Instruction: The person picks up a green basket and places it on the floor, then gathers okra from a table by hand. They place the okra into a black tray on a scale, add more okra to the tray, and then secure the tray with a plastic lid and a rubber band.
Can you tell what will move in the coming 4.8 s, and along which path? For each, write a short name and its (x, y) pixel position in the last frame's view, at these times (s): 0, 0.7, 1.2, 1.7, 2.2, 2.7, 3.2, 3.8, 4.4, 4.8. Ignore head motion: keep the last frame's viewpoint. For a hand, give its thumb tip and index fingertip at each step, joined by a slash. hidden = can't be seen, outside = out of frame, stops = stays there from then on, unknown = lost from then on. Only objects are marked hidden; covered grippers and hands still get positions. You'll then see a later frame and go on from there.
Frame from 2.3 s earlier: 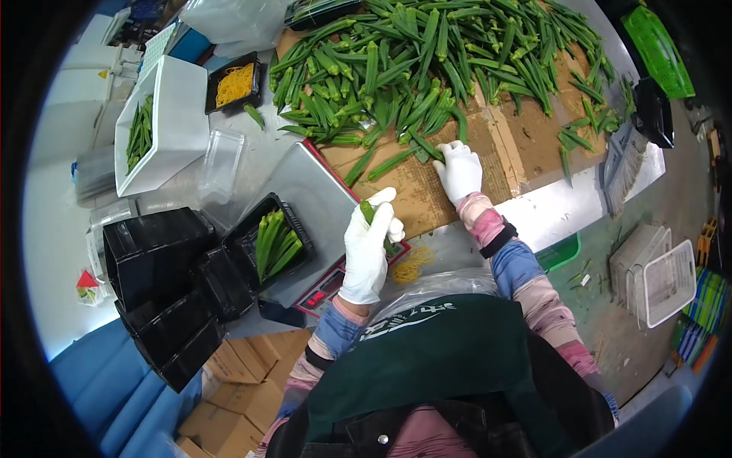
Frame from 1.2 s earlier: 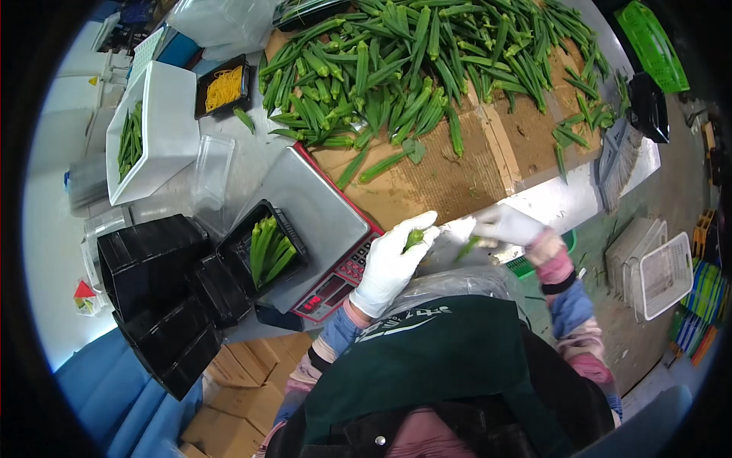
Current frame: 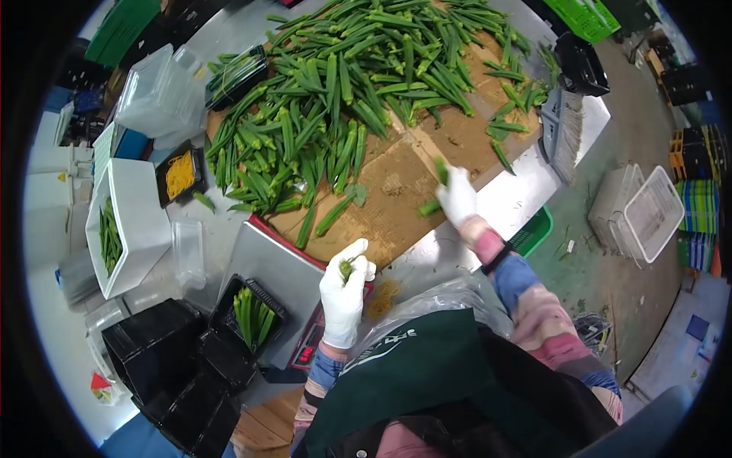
bunch of okra pods: (345, 270) (354, 264) (362, 258) (393, 245) (373, 238) (375, 236) (367, 240) (375, 250) (361, 260) (364, 252)
green okra pod: (453, 95) (459, 92) (487, 118) hidden hidden hidden hidden hidden hidden hidden
green okra pod: hidden hidden hidden (441, 88) (447, 94) (383, 215) hidden hidden hidden hidden
green okra pod: hidden hidden hidden hidden hidden hidden (411, 46) (402, 205) hidden hidden
left hand: (363, 262)/(363, 244) (374, 255)/(372, 239) (385, 248)/(381, 232) (409, 246)/(407, 227) (394, 237)/(392, 222) (382, 212)/(374, 191) (377, 225)/(372, 212) (402, 240)/(394, 225) (377, 250)/(370, 238) (374, 241)/(362, 218)
right hand: (442, 186)/(446, 167) (472, 115)/(477, 97) (510, 138)/(494, 132) (432, 150)/(433, 142) (467, 113)/(453, 117) (404, 222)/(400, 228) (419, 60)/(424, 45) (411, 183)/(408, 192) (444, 113)/(446, 100) (444, 127)/(439, 124)

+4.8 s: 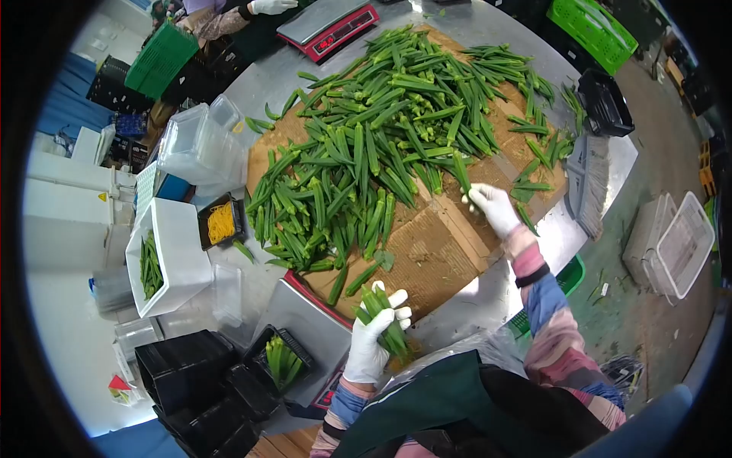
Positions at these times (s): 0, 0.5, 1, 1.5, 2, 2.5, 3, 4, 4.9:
bunch of okra pods: (383, 319) (374, 329) (263, 365) (268, 369) (265, 381) (271, 374) (277, 369) (280, 361) (280, 361)
green okra pod: (461, 174) (374, 327) hidden hidden hidden hidden hidden hidden hidden
black plastic tray: (278, 360) (278, 360) (278, 360) (275, 361) (265, 383) (269, 372) (277, 369) (274, 362) (274, 362)
left hand: (390, 314)/(384, 289) (370, 331)/(378, 292) (281, 368)/(262, 345) (283, 386)/(235, 362) (238, 414)/(220, 404) (254, 381)/(246, 373) (224, 393)/(228, 390) (201, 406)/(198, 403) (237, 315)/(227, 316)
right hand: (467, 195)/(463, 190) (415, 315)/(407, 321) (404, 335)/(401, 335) (389, 357)/(386, 354) (335, 361)/(331, 351) (283, 372)/(258, 364) (289, 369)/(271, 364) (301, 358)/(281, 347) (320, 346)/(307, 337)

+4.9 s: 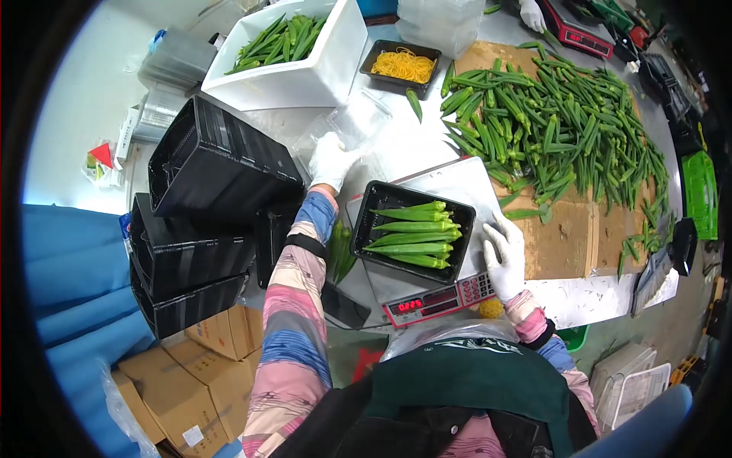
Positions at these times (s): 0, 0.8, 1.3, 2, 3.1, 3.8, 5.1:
bunch of okra pods: (416, 234) (416, 234) (416, 234) (415, 233) (424, 239) (419, 239) (445, 232)
black plastic tray: (413, 231) (413, 231) (413, 231) (413, 234) (423, 241) (420, 238) (443, 234)
clear plastic lid: (352, 128) (382, 202) (412, 286) (415, 224) (417, 231) (413, 228) (434, 225)
left hand: (360, 155)/(343, 147) (311, 173)/(319, 160) (364, 288)/(371, 280) (366, 217)/(361, 191) (374, 241)/(380, 207) (360, 214)/(369, 207) (385, 234)/(389, 214)
right hand: (488, 246)/(487, 228) (507, 206)/(481, 200) (470, 265)/(461, 250) (466, 210)/(466, 192) (472, 230)/(481, 204) (476, 217)/(465, 217) (502, 247)/(496, 237)

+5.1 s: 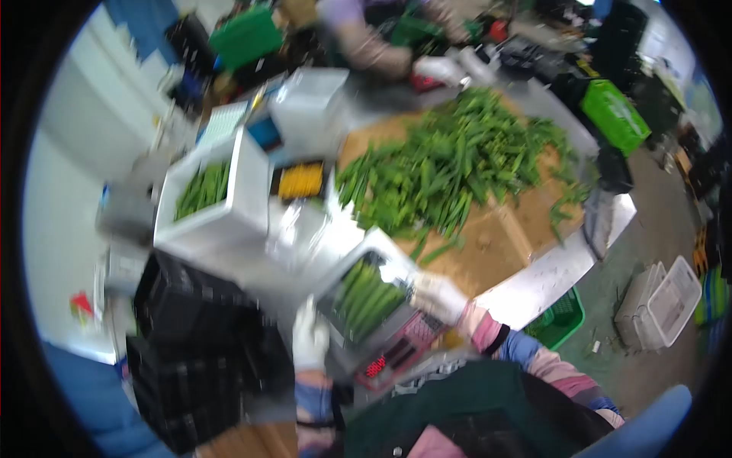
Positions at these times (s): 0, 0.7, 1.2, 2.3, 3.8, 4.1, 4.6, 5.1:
bunch of okra pods: (368, 295) (362, 298) (363, 307) (365, 299) (453, 316) (463, 333) (507, 350) (429, 303)
black plastic tray: (366, 298) (360, 297) (362, 307) (365, 300) (453, 316) (466, 334) (508, 351) (430, 303)
clear plastic lid: (366, 295) (362, 293) (364, 304) (361, 295) (444, 310) (452, 329) (495, 350) (420, 302)
yellow rubber band: hidden hidden hidden (472, 318) hidden (483, 273) (538, 289) (426, 296)
left hand: (320, 314)/(317, 299) (348, 347)/(344, 339) (342, 359)/(337, 343) (355, 324)/(354, 305) (424, 337)/(431, 309) (434, 341)/(447, 311) (479, 344)/(471, 305) (402, 318)/(405, 301)
right hand: (415, 285)/(409, 280) (373, 237)/(371, 243) (385, 247)/(380, 256) (477, 315)/(483, 313) (468, 301)/(460, 286) (483, 262)/(470, 277) (553, 286)/(536, 287) (505, 303)/(502, 289)

